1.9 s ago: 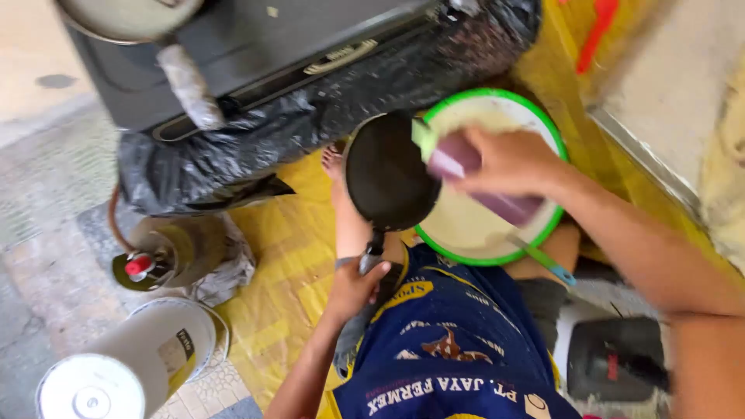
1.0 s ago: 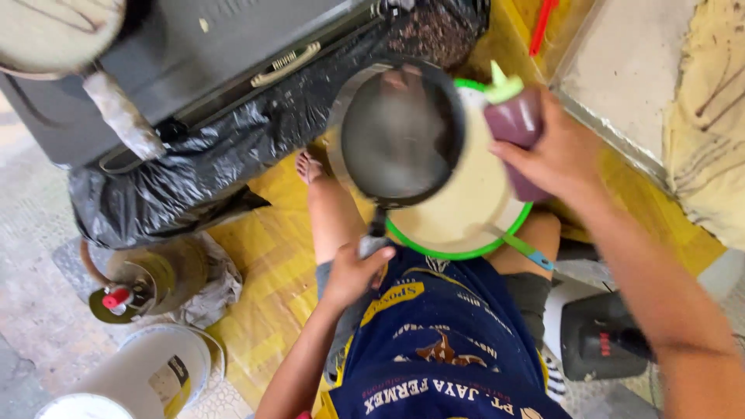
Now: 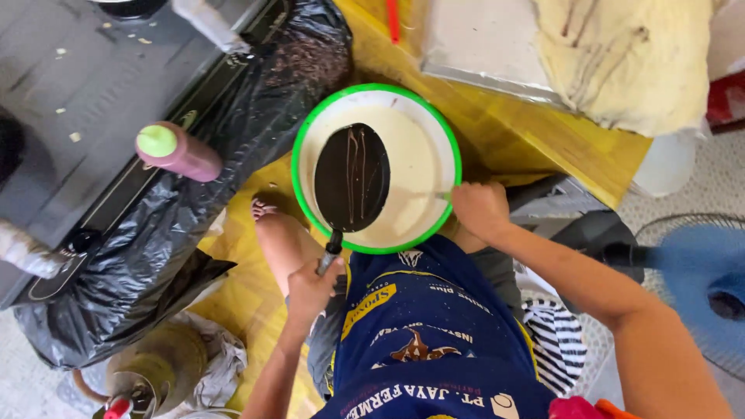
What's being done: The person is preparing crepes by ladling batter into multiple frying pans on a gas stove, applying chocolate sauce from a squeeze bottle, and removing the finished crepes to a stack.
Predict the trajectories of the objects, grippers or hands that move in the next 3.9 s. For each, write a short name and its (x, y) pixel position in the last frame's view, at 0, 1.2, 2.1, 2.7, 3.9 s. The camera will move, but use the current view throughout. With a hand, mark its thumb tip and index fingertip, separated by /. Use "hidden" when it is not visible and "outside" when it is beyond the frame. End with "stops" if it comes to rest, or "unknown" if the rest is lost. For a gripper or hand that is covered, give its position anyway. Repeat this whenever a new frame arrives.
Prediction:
black frying pan with wrapped handle: (352, 178) (331, 141) (411, 162) (435, 152) (383, 156)
ladle with green handle: (440, 196) (426, 123) (455, 151) (490, 134) (487, 130)
left hand: (342, 261)/(332, 282) (313, 210)/(324, 233) (386, 219)/(377, 237) (400, 243)/(392, 253) (361, 242)/(346, 254)
right hand: (469, 201)/(466, 210) (489, 162)/(475, 138) (510, 198)/(506, 171) (535, 189)/(533, 164) (525, 187)/(530, 165)

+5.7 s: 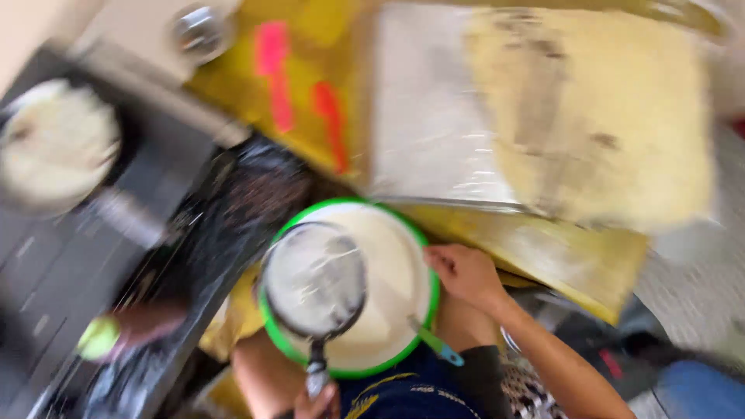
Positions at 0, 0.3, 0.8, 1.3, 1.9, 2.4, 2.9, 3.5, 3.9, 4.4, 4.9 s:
black frying pan with wrapped handle: (314, 280) (324, 303) (111, 162) (67, 139) (83, 156) stops
black frying pan with wrapped handle: (58, 145) (58, 145) (134, 73) (404, 194) (551, 107) (417, 80) (156, 289) (241, 258) (264, 254) (291, 239) (109, 366)
left hand: (337, 387)/(334, 394) (345, 398)/(339, 410) (160, 243)/(185, 256) (81, 224)/(118, 208) (302, 322)/(323, 337) (394, 318)/(376, 285) (268, 407)/(254, 396) (308, 391)/(309, 379) (325, 384)/(321, 379) (340, 366)/(334, 365) outside
right hand: (427, 258)/(424, 249) (219, 211)/(234, 191) (162, 185)/(140, 193) (470, 304)/(438, 276) (611, 207)/(617, 171) (445, 219)/(460, 204) (484, 201)/(490, 195) (596, 138)/(601, 150) (595, 88)/(606, 85) (613, 87)/(625, 74) (242, 315)/(225, 260)

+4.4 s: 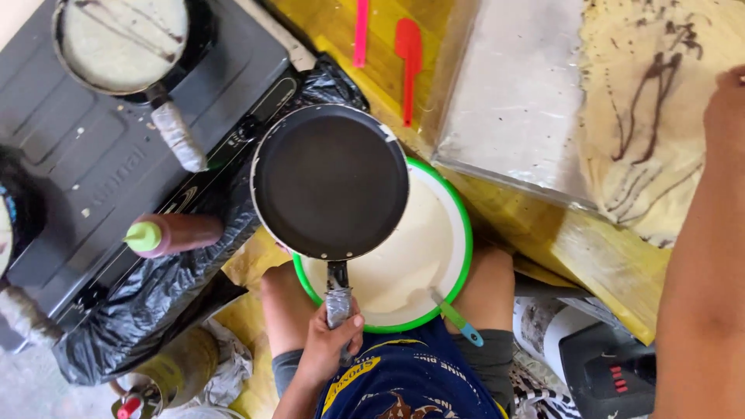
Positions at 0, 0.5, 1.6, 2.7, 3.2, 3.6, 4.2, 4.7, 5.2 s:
black frying pan with wrapped handle: (331, 182) (78, 299) (336, 296) (219, 269) (322, 266) (327, 248) (309, 238) (343, 209) (393, 262)
chocolate sauce squeeze bottle with green cap: (175, 234) hidden (411, 299) (182, 211) stops
ladle with green handle: (453, 315) (453, 315) (453, 315) hidden (443, 267) (446, 284) (390, 266) (392, 311) (430, 272)
left hand: (362, 317)/(355, 315) outside/(236, 394) (336, 367)/(338, 378) (259, 376)/(256, 384) (302, 338)/(288, 353) (301, 311)/(285, 328) (288, 304)/(300, 324) (345, 302)/(355, 314) (356, 326)/(351, 338)
right hand: (725, 91)/(744, 78) (269, 246)/(263, 187) (389, 335)/(410, 286) (367, 274)/(369, 246) (484, 290)/(482, 286) (505, 318)/(502, 293) (463, 312)/(445, 291) (471, 364)/(449, 343) (478, 320)/(479, 297)

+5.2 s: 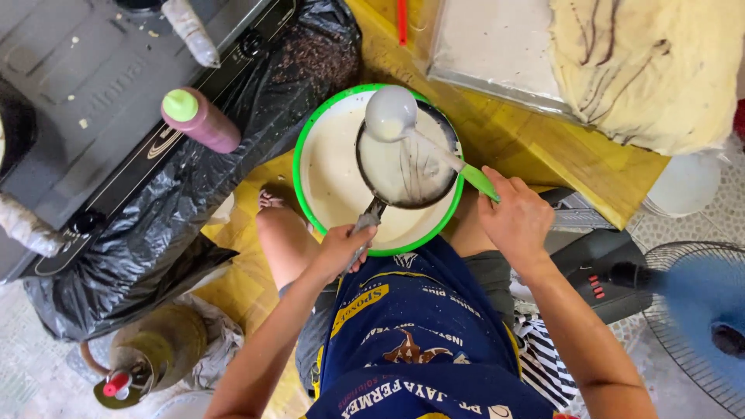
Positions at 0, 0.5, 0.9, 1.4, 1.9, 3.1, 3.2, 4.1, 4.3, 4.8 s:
black frying pan with wrapped handle: (409, 155) (401, 151) (383, 158) (377, 168) (347, 146) outside outside stops
black frying pan with wrapped handle: (23, 223) (23, 223) (23, 223) (23, 223) (23, 223) (387, 85) (449, 97) (623, 12) outside (141, 231)
ladle with green handle: (445, 155) (467, 143) (451, 205) (438, 218) hidden (462, 226) stops
left hand: (375, 227)/(369, 245) (364, 231)/(357, 243) (318, 239)/(298, 249) (321, 231)/(310, 244) (341, 231)/(332, 246) outside/(49, 216) outside/(76, 227) (300, 238)/(311, 248) (369, 216)/(366, 199) (245, 316)/(247, 324)
right hand: (489, 194)/(489, 171) (501, 191)/(511, 168) (483, 224)/(479, 223) (454, 233)/(447, 225) (310, 229)/(300, 214) (459, 199)/(424, 187) (503, 211)/(470, 193) (650, 115)/(675, 72) (530, 109)/(527, 111) (270, 155)/(283, 122)

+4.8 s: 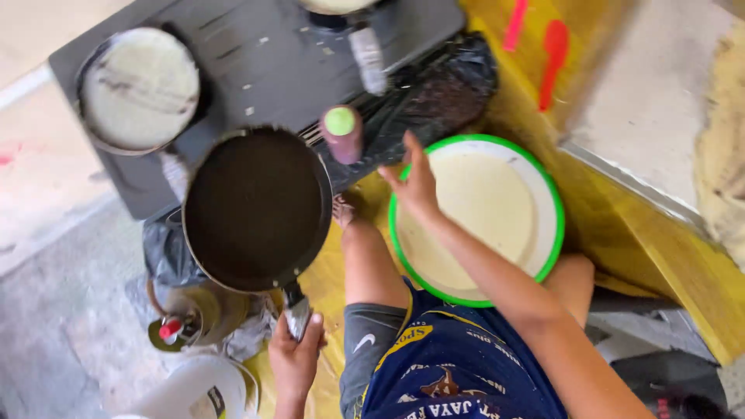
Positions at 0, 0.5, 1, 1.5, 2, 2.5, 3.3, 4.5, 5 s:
black frying pan with wrapped handle: (257, 209) (360, 223) (477, 231) (383, 191) (238, 231) (436, 215) (457, 191) (506, 219) (517, 222)
chocolate sauce squeeze bottle with green cap: (342, 133) (414, 189) (533, 290) (490, 166) (328, 134) stops
ladle with green handle: (546, 299) (546, 299) (546, 299) (546, 299) (546, 299) (531, 263) (539, 236) (566, 236) (596, 250)
left hand: (319, 316)/(317, 323) (363, 312)/(358, 331) (443, 305)/(434, 301) (383, 297)/(380, 306) (315, 334)/(307, 331) (409, 288)/(393, 299) (423, 246)/(410, 261) (473, 267)/(455, 282) (464, 289)/(449, 298)
right hand: (381, 173)/(401, 145) (395, 209)/(409, 153) (523, 303)/(520, 254) (463, 183)/(500, 145) (353, 184)/(374, 140) (558, 281)/(554, 284) (592, 284)/(591, 264) (607, 291)/(609, 265) (634, 314)/(644, 288)

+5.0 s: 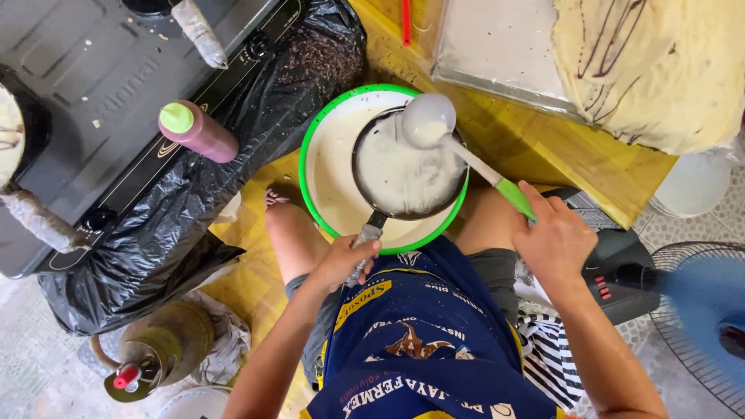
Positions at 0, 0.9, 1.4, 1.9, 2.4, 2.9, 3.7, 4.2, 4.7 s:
black frying pan with wrapped handle: (198, 30) (198, 30) (198, 30) (198, 30) outside (497, 49) (647, 13) outside (129, 241)
black frying pan with wrapped handle: (410, 164) (368, 156) (368, 166) (343, 160) (239, 1) outside outside stops
ladle with green handle: (480, 166) (458, 202) (446, 217) (460, 221) (460, 221) (460, 221) (460, 221) hidden hidden
left hand: (381, 242)/(374, 255) (326, 242)/(302, 249) (327, 240)/(306, 241) (334, 241)/(319, 247) (272, 103)/(283, 121) (171, 7)/(196, 16) (356, 190)/(376, 202) (438, 179)/(416, 145) (237, 323)/(238, 331)
right hand: (524, 212)/(525, 187) (487, 220)/(484, 218) (460, 227)/(451, 227) (354, 114)/(344, 88) outside (548, 153)/(517, 135) (678, 128)/(687, 86) (459, 147)/(448, 148) (212, 173)/(222, 98)

